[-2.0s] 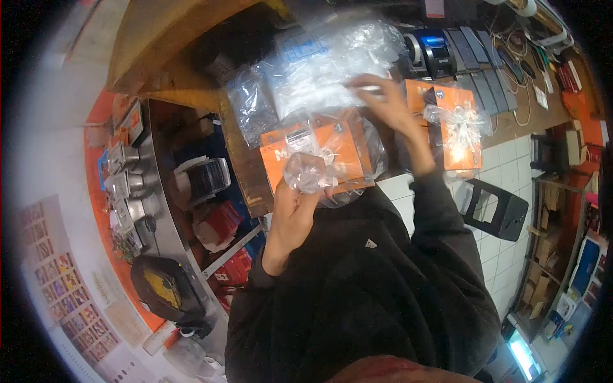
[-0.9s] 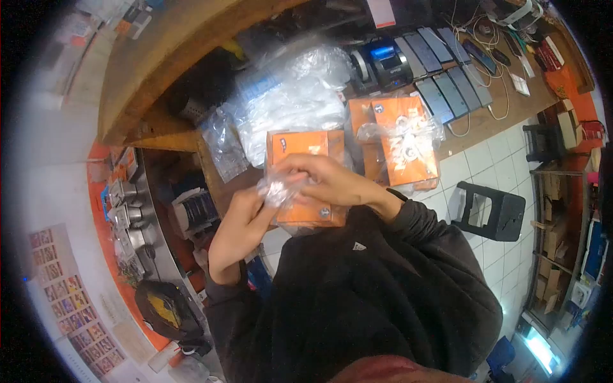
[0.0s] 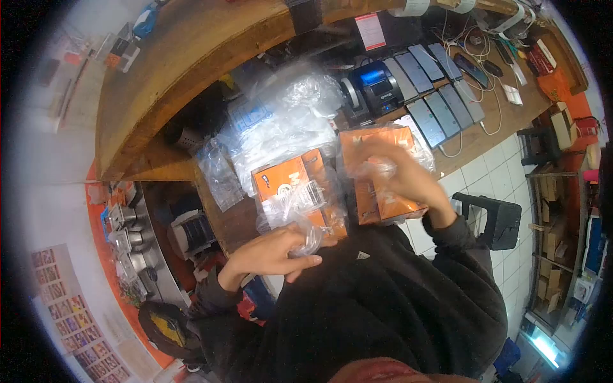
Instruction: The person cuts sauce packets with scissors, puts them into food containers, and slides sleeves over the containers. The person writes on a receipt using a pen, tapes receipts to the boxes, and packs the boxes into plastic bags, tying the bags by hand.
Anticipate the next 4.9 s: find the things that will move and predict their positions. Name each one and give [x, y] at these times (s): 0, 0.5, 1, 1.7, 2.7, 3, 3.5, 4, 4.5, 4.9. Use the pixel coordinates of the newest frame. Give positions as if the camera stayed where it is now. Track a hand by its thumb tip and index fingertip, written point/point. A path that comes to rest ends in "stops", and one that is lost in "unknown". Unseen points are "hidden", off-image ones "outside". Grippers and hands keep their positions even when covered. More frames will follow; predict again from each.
bagged orange boxes with receipt: [298, 199] [308, 187] [324, 185] [318, 192] [312, 193] [316, 190] [324, 189] [308, 183] [302, 184] [300, 186]
left hand: [317, 264]/[330, 245] [366, 237]/[382, 203] [363, 175]/[349, 142] [364, 162]/[363, 151] [376, 161]/[384, 155] [385, 181]/[377, 169] [381, 175]/[382, 163] [364, 177]/[370, 172] [352, 196]/[353, 188] [353, 181]/[371, 184]
right hand: [364, 174]/[358, 165] [414, 174]/[412, 164] [371, 168]/[365, 153] [381, 162]/[381, 161] [415, 175]/[411, 165] [386, 166]/[390, 159] [402, 173]/[405, 173] [330, 65]/[330, 66] [316, 65]/[316, 59] [329, 65]/[331, 63]

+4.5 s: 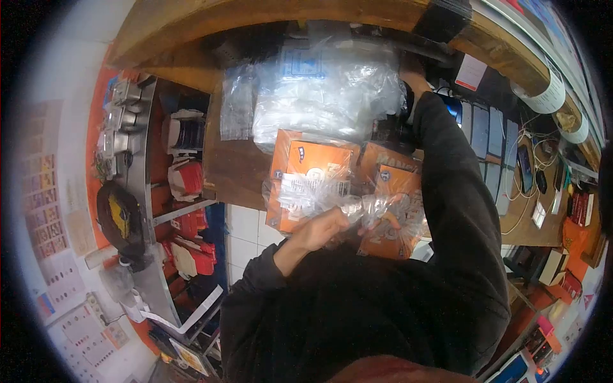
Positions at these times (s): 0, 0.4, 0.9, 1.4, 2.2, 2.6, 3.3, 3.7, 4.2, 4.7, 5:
bagged orange boxes with receipt: [310, 185] [308, 188] [307, 202] [310, 207] [314, 215] [305, 215] [297, 228] [303, 206] [305, 203] [307, 217] [309, 220]
orange boxes in knotted plastic bag: [391, 204] [393, 210] [387, 225] [392, 228] [395, 224] [390, 223] stops
left hand: [349, 228]/[355, 222] [360, 220]/[373, 229] [365, 219]/[384, 201] [355, 238]/[364, 232] [299, 252]/[313, 240] [256, 241]/[276, 241] [306, 251]/[317, 236] [329, 224]/[337, 214] [341, 221]/[348, 213] [328, 237]/[328, 235] [320, 246]/[327, 241]
right hand: [399, 60]/[403, 53] [413, 71]/[416, 69] [412, 193]/[415, 192] [387, 224]/[394, 226] [374, 225]/[379, 225] [372, 221]/[369, 215] [364, 213]/[364, 214] [375, 218]/[373, 218] [372, 222]/[373, 224] [377, 225]/[377, 223] [378, 225]/[378, 219]

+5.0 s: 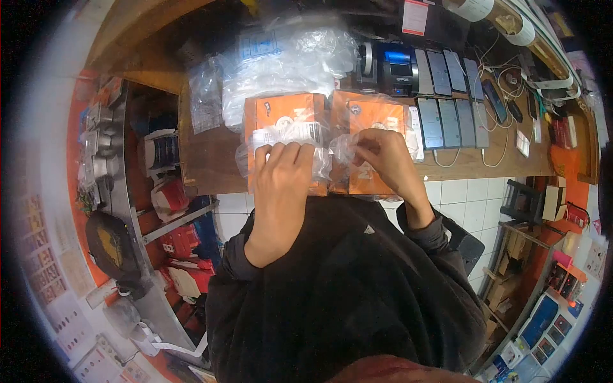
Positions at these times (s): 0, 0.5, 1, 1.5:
left hand: [302, 169]/[308, 159] [308, 170]/[311, 167] [336, 146]/[339, 136] [342, 132]/[339, 121]
right hand: [358, 148]/[357, 143] [372, 151]/[373, 141] [371, 152]/[374, 142] [354, 134]/[356, 125]

